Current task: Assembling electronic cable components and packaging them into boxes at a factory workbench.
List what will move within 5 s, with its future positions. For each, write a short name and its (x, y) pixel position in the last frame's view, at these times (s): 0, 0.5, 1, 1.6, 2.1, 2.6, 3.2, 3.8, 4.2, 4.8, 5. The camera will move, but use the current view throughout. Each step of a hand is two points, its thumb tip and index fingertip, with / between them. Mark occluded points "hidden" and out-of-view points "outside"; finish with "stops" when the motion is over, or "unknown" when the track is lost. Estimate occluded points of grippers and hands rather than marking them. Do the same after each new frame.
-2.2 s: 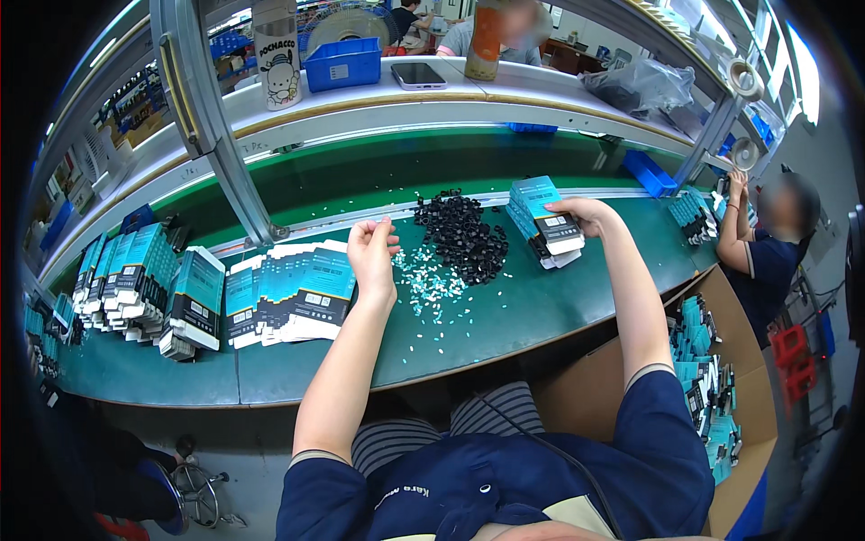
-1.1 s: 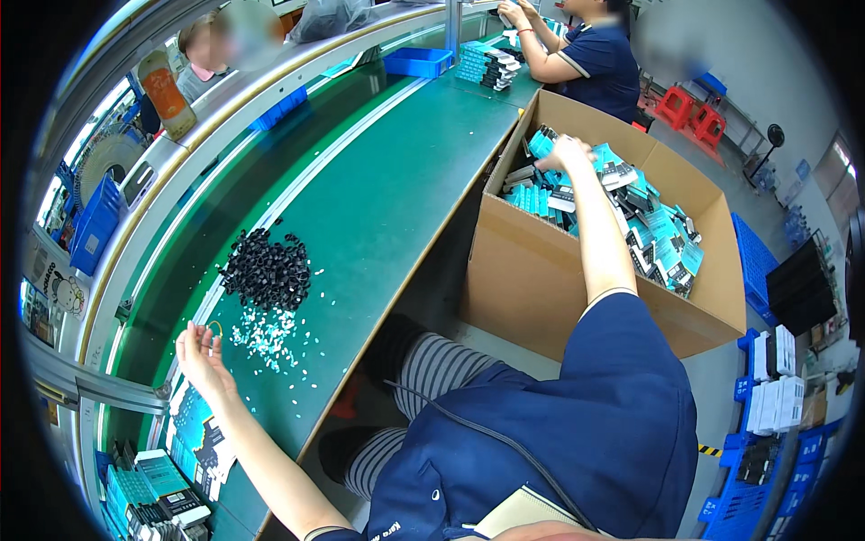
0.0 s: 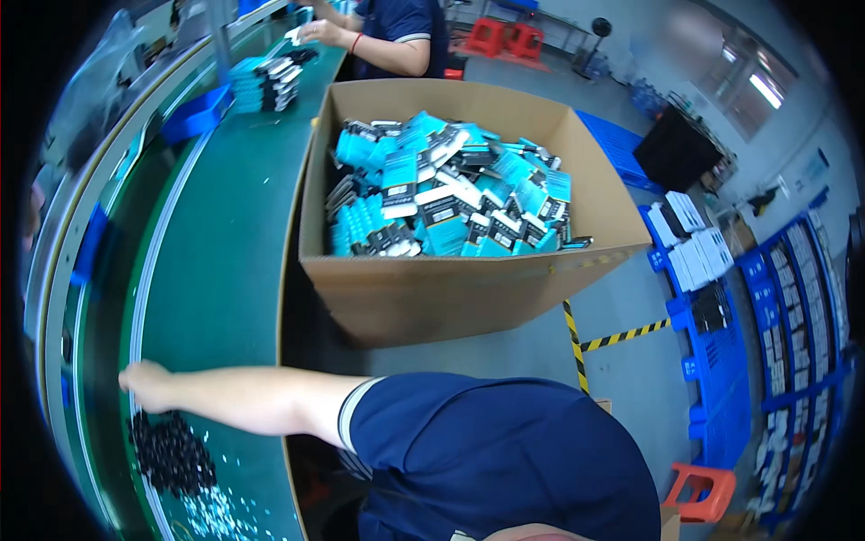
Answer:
small black plastic clip: hidden hidden hidden (155, 498) hidden hidden hidden hidden (140, 540) (133, 487) (141, 477)
left hand: (177, 477)/(170, 499) (145, 437)/(149, 440) outside (179, 517)/(169, 507) (179, 514)/(163, 501) (173, 517)/(171, 505) (183, 514)/(181, 508) outside/(151, 516) outside/(150, 517) (146, 511)/(135, 506) (151, 506)/(147, 499)
right hand: (140, 398)/(133, 395) (147, 397)/(143, 400) (124, 438)/(118, 437) (160, 500)/(147, 487) (164, 501)/(153, 492) (169, 505)/(162, 503) (173, 512)/(168, 508) (150, 491)/(159, 491) (170, 514)/(194, 521) (140, 478)/(130, 468) (131, 458)/(140, 461)

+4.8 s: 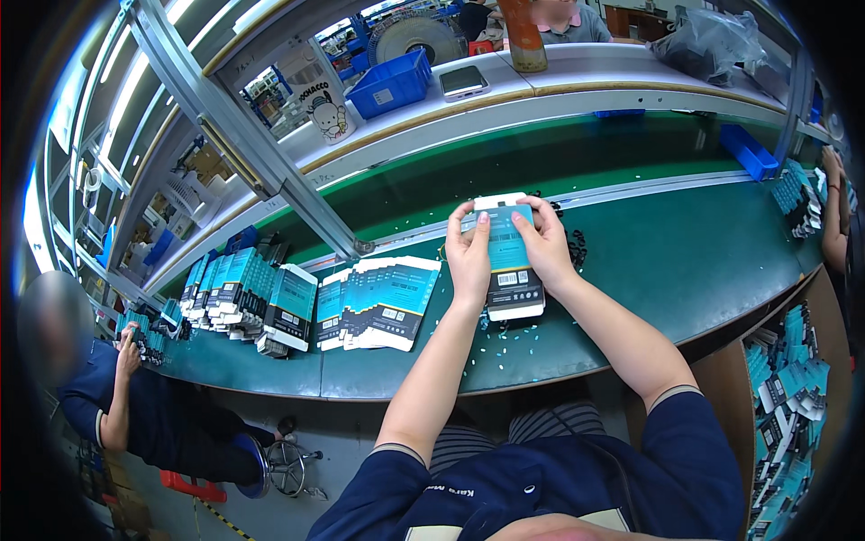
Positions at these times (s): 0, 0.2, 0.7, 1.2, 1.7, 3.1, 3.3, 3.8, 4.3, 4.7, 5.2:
flat teal and black box: (508, 257) (515, 268) (508, 284) (468, 292) (617, 228) (556, 261) stops
flat teal and black box: (403, 303) (403, 303) (403, 303) (403, 303) (403, 303) (403, 303) (403, 303) (403, 303) (403, 303) (409, 294) (437, 272)
left hand: (486, 218)/(478, 203) (492, 224)/(492, 219) (493, 222)/(492, 221) (496, 223)/(488, 237) (444, 269)/(410, 255) (437, 296)/(408, 268) (439, 296)/(409, 267) (438, 294)/(409, 267) (435, 294)/(410, 273) (428, 285)/(394, 260) (449, 221)/(447, 212)
right hand: (517, 214)/(516, 202) (529, 205)/(524, 213) (526, 214)/(521, 213) (515, 215)/(532, 225) (639, 200)/(636, 193) (496, 215)/(498, 208) (514, 224)/(516, 219) (558, 194)/(555, 195) (612, 200)/(599, 192) (604, 249)/(606, 245) (584, 210)/(583, 206)

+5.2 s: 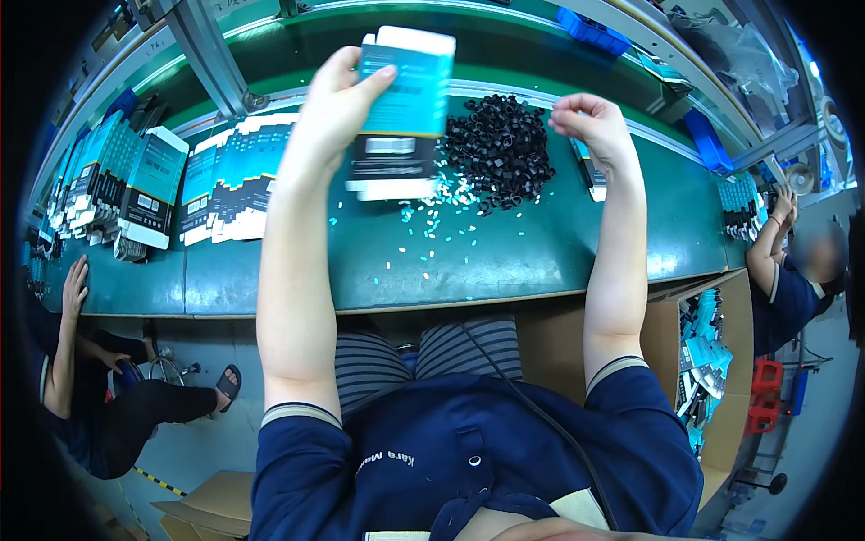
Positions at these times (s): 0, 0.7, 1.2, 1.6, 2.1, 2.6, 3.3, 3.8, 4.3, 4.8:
flat teal and black box: (401, 115) (488, 164) (485, 165) (485, 170) (484, 179) (494, 187) (491, 205) (478, 201) (479, 159) (442, 113)
small black plastic clip: (553, 123) (500, 104) (500, 103) (502, 103) (502, 106) hidden hidden hidden hidden hidden
left hand: (390, 69)/(387, 62) (482, 124)/(481, 111) (484, 115)/(485, 104) (494, 122)/(498, 110) (497, 126)/(502, 110) (511, 130)/(510, 114) (484, 129)/(486, 134) (476, 121)/(463, 127) (516, 132)/(516, 142) (443, 59)/(473, 71)
right hand: (555, 112)/(554, 108) (509, 109)/(497, 96) (505, 107)/(502, 95) (506, 108)/(506, 95) (504, 109)/(515, 90) (516, 115)/(509, 93) (502, 128)/(486, 113) (500, 122)/(482, 106) (525, 95)/(516, 78) (487, 111)/(465, 136)

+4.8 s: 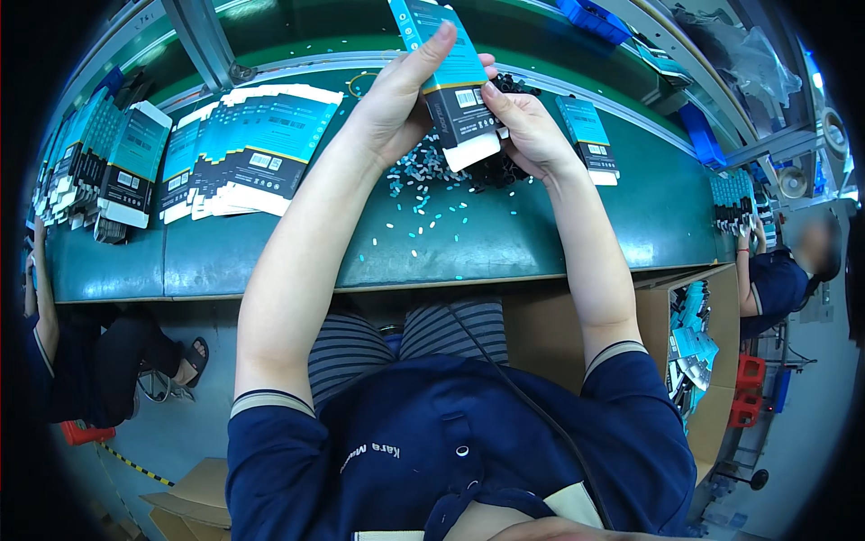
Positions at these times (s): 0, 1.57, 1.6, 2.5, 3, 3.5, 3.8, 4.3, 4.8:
flat teal and black box: (449, 74) (475, 150) (475, 150) (603, 95) (606, 142) stops
flat teal and black box: (284, 150) (284, 150) (284, 150) (284, 150) (284, 150) (284, 150) (284, 150) (275, 130) (383, 12)
small black plastic clip: hidden hidden hidden hidden (536, 89) (551, 76) (518, 83) (493, 80) (460, 77)
left hand: (448, 27)/(477, 43) (461, 71)/(450, 69) (459, 72)/(447, 71) (337, 60)/(297, 61) (313, 143)/(280, 103) (309, 133)/(268, 82) (314, 137)/(274, 96) (310, 144)/(259, 97) (314, 32)/(317, 23)
right hand: (488, 84)/(463, 110) (510, 69)/(509, 70) (508, 70)/(509, 72) (611, 85)/(601, 88) (549, 96)/(537, 78) (546, 78)/(545, 73) (520, 88)/(521, 80) (500, 101)/(497, 94) (467, 84)/(466, 73)

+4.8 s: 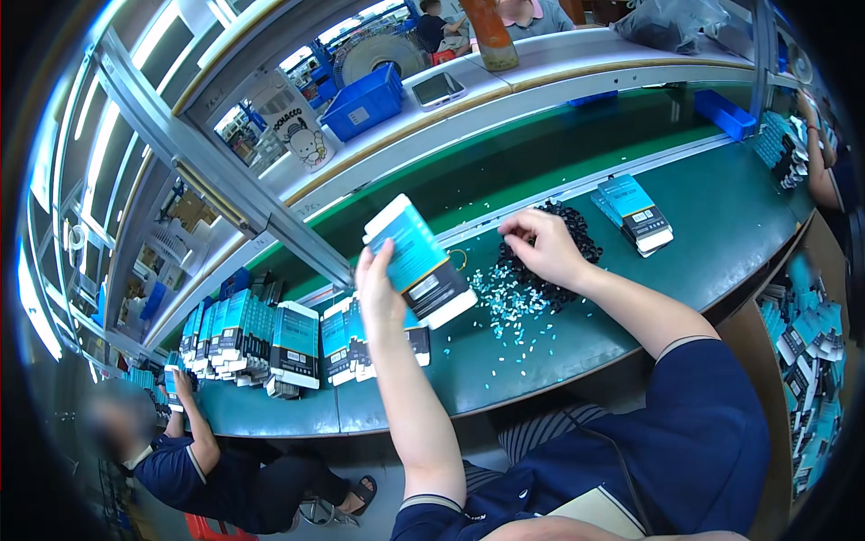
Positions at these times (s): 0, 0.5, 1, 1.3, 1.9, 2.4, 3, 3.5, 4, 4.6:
flat teal and black box: (419, 262) (537, 280) (543, 282) (540, 280) (536, 301) (539, 304) (534, 299) (525, 299) (527, 291) (472, 261)
small black plastic clip: (504, 234) (522, 222) (534, 227) (527, 215) hidden hidden hidden hidden hidden (437, 209)
left hand: (395, 242)/(394, 233) (518, 249)/(518, 231) (533, 256)/(533, 234) (534, 258)/(530, 231) (513, 257)/(515, 246) (503, 263)/(503, 260) (491, 252)/(490, 254) (501, 245)/(507, 249) (508, 237)/(521, 244) (455, 232)/(492, 213)
right hand: (511, 237)/(506, 229) (525, 223)/(522, 211) (538, 229)/(534, 218) (542, 226)/(537, 208) (521, 247)/(511, 237) (521, 248)/(512, 243) (527, 240)/(516, 232) (518, 238)/(500, 234) (531, 227)/(520, 217) (519, 236)/(524, 266)

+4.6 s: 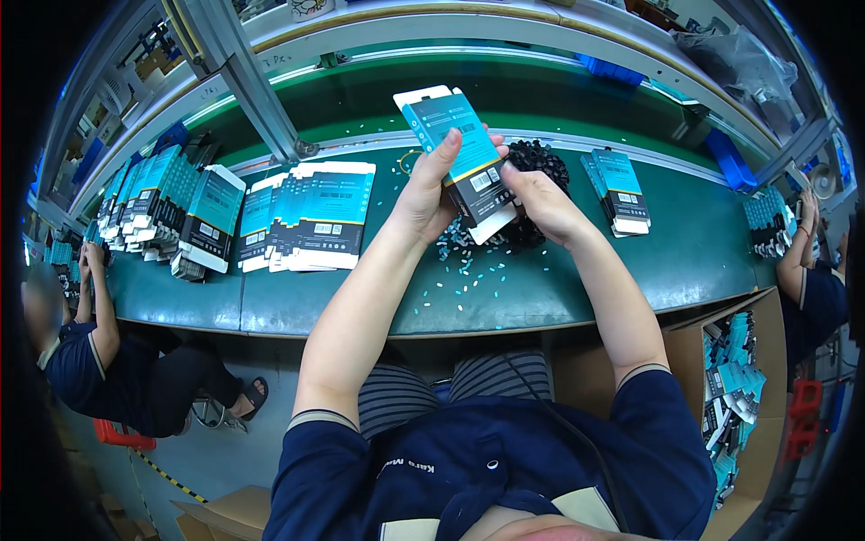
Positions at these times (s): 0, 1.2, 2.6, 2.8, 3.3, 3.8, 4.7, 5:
flat teal and black box: (459, 162) (488, 216) (617, 160) (636, 186) (623, 193) stops
flat teal and black box: (335, 216) (335, 216) (335, 216) (335, 216) (352, 218) (422, 184) (508, 223) (508, 223)
small black plastic clip: (426, 99) (498, 151) hidden hidden hidden hidden hidden hidden
small black plastic clip: hidden hidden hidden hidden (563, 168) (567, 151) (520, 156) (521, 155)
left hand: (445, 126)/(484, 127) (471, 143)/(476, 149) (393, 173)/(352, 148) (380, 210)/(339, 177) (366, 208)/(332, 162) (415, 128)/(411, 115) (515, 179)/(519, 165) (515, 181)/(520, 164)
right hand: (503, 162)/(495, 195) (532, 137)/(513, 145) (628, 132)/(636, 143) (633, 160)/(654, 172) (563, 172)/(569, 166) (567, 153)/(574, 150) (524, 159)/(521, 145) (523, 160)/(522, 142)

